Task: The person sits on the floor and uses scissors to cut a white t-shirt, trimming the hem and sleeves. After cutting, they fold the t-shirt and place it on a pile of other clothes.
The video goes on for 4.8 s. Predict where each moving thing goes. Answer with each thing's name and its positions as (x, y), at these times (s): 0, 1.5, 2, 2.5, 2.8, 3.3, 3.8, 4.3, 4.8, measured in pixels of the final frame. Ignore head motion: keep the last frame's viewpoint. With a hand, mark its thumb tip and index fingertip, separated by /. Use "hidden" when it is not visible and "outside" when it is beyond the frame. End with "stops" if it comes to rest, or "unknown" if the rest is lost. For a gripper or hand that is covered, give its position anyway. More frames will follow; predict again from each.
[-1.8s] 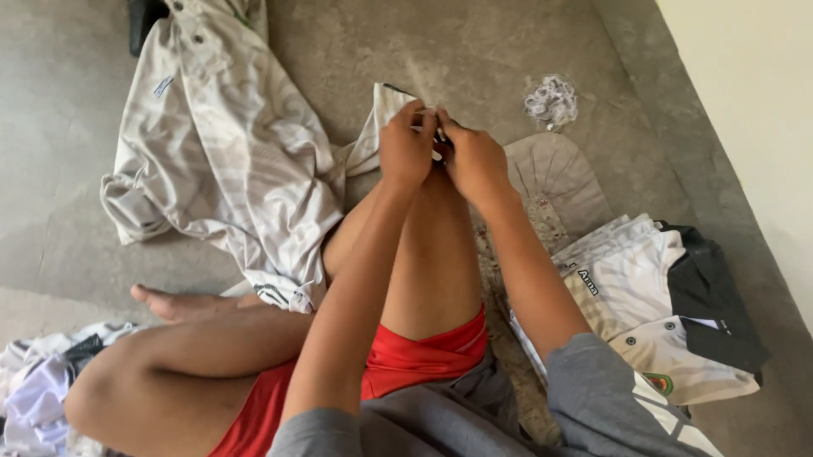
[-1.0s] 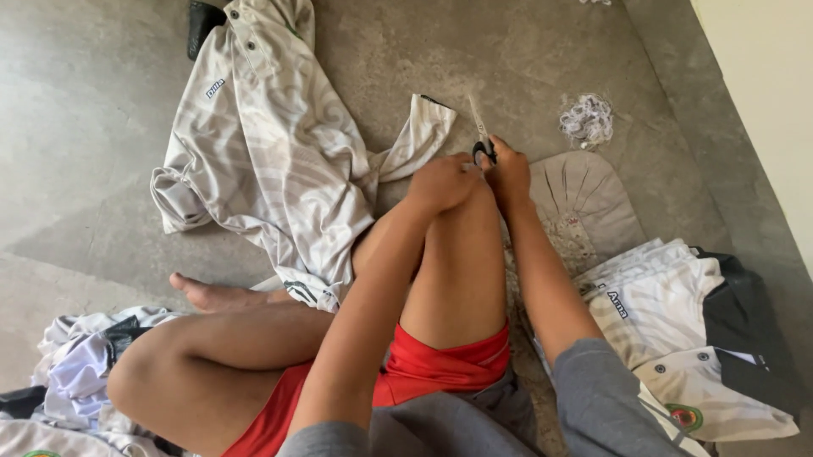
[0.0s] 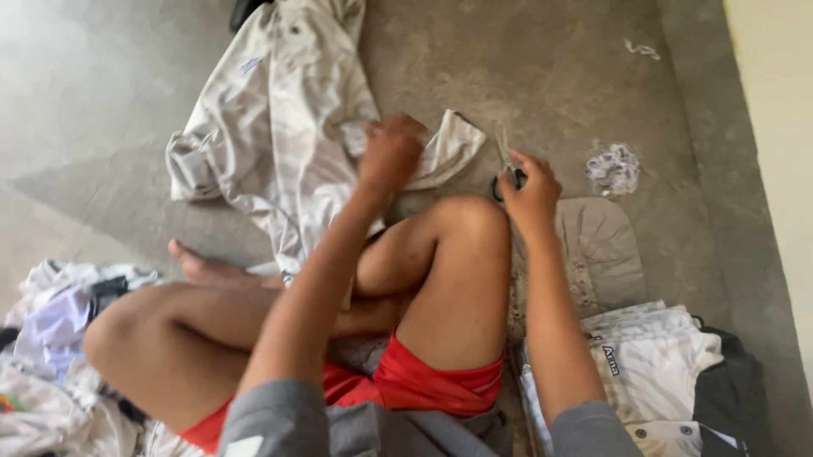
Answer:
black-handled scissors: (509, 170) (487, 175) stops
white long-sleeved shirt with black collar: (292, 127) (273, 169) (263, 153) (260, 146) (259, 149) (273, 150) (262, 146) stops
left hand: (414, 147)/(414, 140) (318, 246)/(310, 220) (269, 185)/(275, 201) (266, 183)/(272, 202) (261, 181)/(269, 199) (257, 185)/(260, 201) (329, 233)/(303, 198) (323, 211)/(301, 210) (273, 179)/(260, 194)
right hand: (501, 174)/(513, 152) (342, 200)/(339, 191) (294, 261)/(321, 207) (301, 249)/(317, 208) (309, 222)/(316, 210) (363, 191)/(363, 217) (354, 176)/(327, 190) (303, 243)/(326, 204) (344, 201)/(340, 198)

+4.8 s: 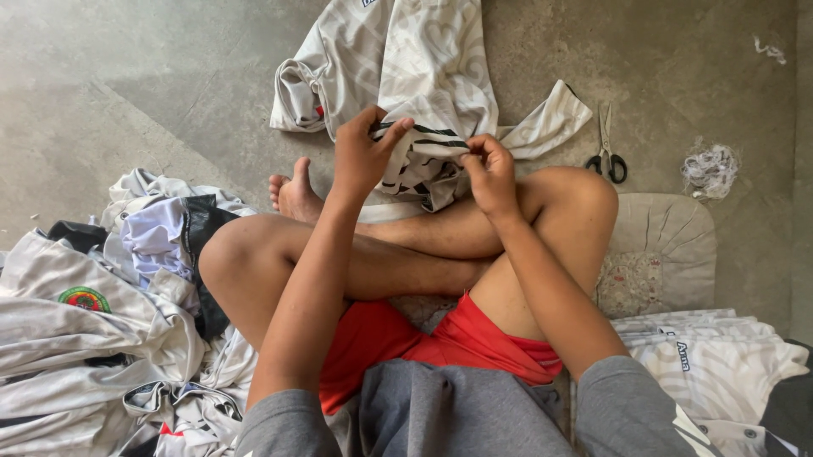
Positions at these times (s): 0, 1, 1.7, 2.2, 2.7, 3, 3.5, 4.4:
white long-sleeved shirt with black collar: (406, 81) (408, 87) (387, 91) (382, 98) (384, 99) (383, 107) (385, 110) (397, 82)
left hand: (409, 119)/(388, 133) (372, 99)/(381, 101) (231, 82)/(238, 77) (183, 90)/(185, 80) (211, 77)/(216, 62) (168, 92)/(173, 80) (151, 108)/(153, 87) (459, 163)/(459, 150)
right hand: (465, 155)/(462, 151) (428, 189)/(438, 176) (432, 197)/(445, 174) (476, 156)/(474, 139) (458, 173)/(465, 171) (529, 131)/(525, 116) (507, 123)/(509, 151) (434, 168)/(448, 149)

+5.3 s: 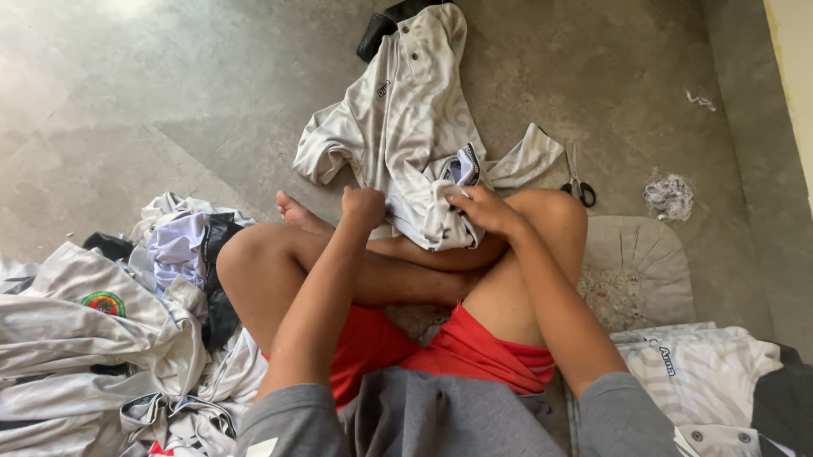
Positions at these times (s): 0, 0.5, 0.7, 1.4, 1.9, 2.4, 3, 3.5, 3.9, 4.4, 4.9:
white long-sleeved shirt with black collar: (413, 133) (411, 136) (404, 146) (406, 150) (394, 187) (394, 123) (378, 167) (394, 103) (405, 139) (406, 128) (408, 143)
left hand: (379, 212)/(376, 210) (356, 172)/(353, 141) (366, 197)/(362, 187) (405, 148)/(393, 125) (413, 179)/(401, 164) (408, 158)/(387, 128) (400, 159)/(394, 168) (405, 149)/(383, 127) stops
right hand: (446, 195)/(453, 211) (405, 220)/(405, 183) (409, 222)/(390, 201) (445, 95)/(444, 88) (379, 130)/(395, 123) (378, 45)/(383, 38) (385, 116)/(374, 111) outside (398, 70)/(398, 60) (406, 44)/(415, 19) (425, 65)/(434, 68)

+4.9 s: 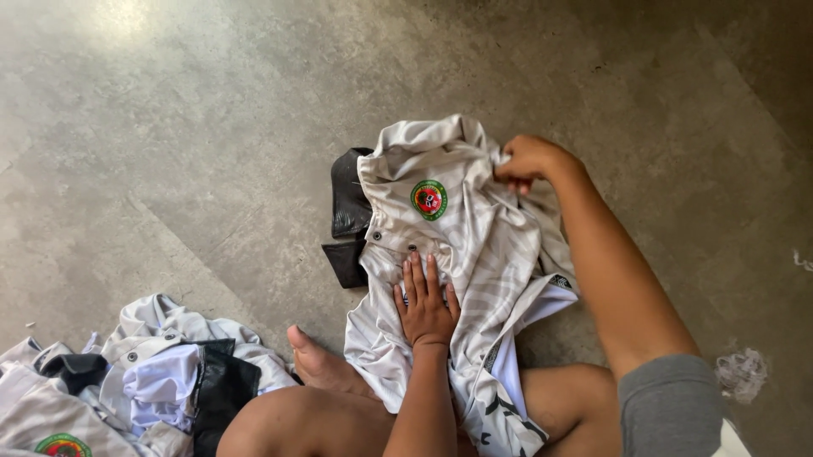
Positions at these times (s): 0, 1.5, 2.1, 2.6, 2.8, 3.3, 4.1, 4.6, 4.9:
white long-sleeved shirt with black collar: (451, 248) (452, 234) (435, 248) (467, 242) (461, 240) (460, 239) (465, 241) (465, 241) (462, 235)
left hand: (450, 286)/(431, 255) (451, 292)/(430, 259) (450, 295)/(429, 260) (452, 298)/(430, 261) (451, 296)/(430, 261) (451, 289)/(430, 258) (453, 292)/(431, 261) (451, 292)/(430, 260) (421, 260)/(389, 237)
right hand: (495, 178)/(503, 177) (563, 259)/(566, 234) (460, 307)/(470, 282) (569, 262)/(578, 251) (618, 237)/(629, 226) (585, 227)/(605, 204) (536, 217)/(539, 185) (623, 256)/(628, 243) (700, 238)/(716, 223)

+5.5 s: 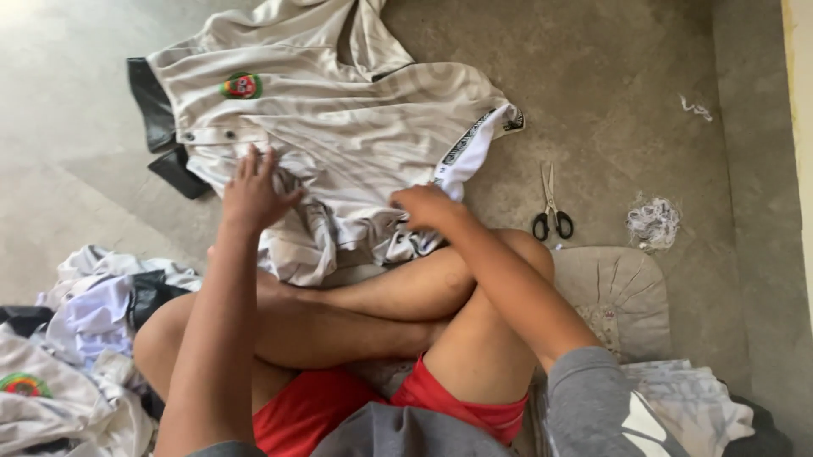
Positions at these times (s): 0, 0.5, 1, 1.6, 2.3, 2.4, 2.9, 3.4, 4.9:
white long-sleeved shirt with black collar: (330, 133) (330, 151) (325, 151) (340, 144) (351, 155) (351, 155) (324, 291) (321, 286) (337, 70)
left hand: (306, 194)/(270, 150) (321, 223)/(317, 202) (307, 220)/(281, 199) (295, 226)/(249, 176) (284, 212)/(284, 209) (272, 207)/(284, 205) (137, 291)/(159, 307) (253, 310)/(247, 283) (263, 177)/(272, 183)
right hand: (407, 225)/(393, 206) (430, 210)/(435, 202) (424, 239)/(421, 198) (430, 207)/(430, 184) (434, 222)/(442, 211) (431, 210)/(441, 201) (522, 305)/(525, 256) (460, 252)/(449, 239) (316, 193)/(328, 186)

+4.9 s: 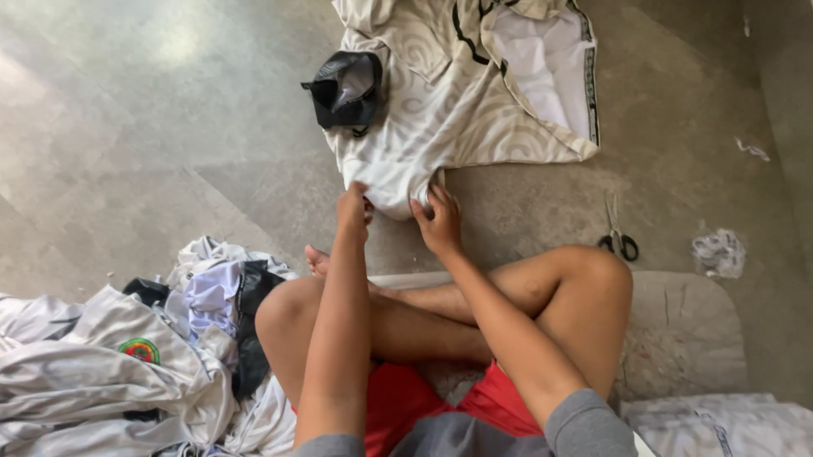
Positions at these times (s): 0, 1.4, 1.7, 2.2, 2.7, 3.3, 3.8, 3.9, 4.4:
white long-sleeved shirt with black collar: (438, 102) (427, 134) (439, 131) (453, 134) (454, 132) (461, 143) (462, 136) (462, 136) (448, 136)
left hand: (365, 188)/(369, 194) (433, 227)/(430, 196) (440, 236)/(433, 200) (429, 228)/(423, 202) (422, 230)/(415, 215) (441, 231)/(426, 223) (504, 195)/(485, 173) (506, 200)/(487, 173) (501, 194)/(483, 165)
right hand: (412, 201)/(420, 198) (524, 195)/(526, 181) (582, 196)/(601, 176) (607, 178)/(605, 183) (590, 175)/(591, 189) (595, 184)/(603, 177) (526, 192)/(532, 164) (535, 170)/(548, 146) (577, 44)/(573, 59)

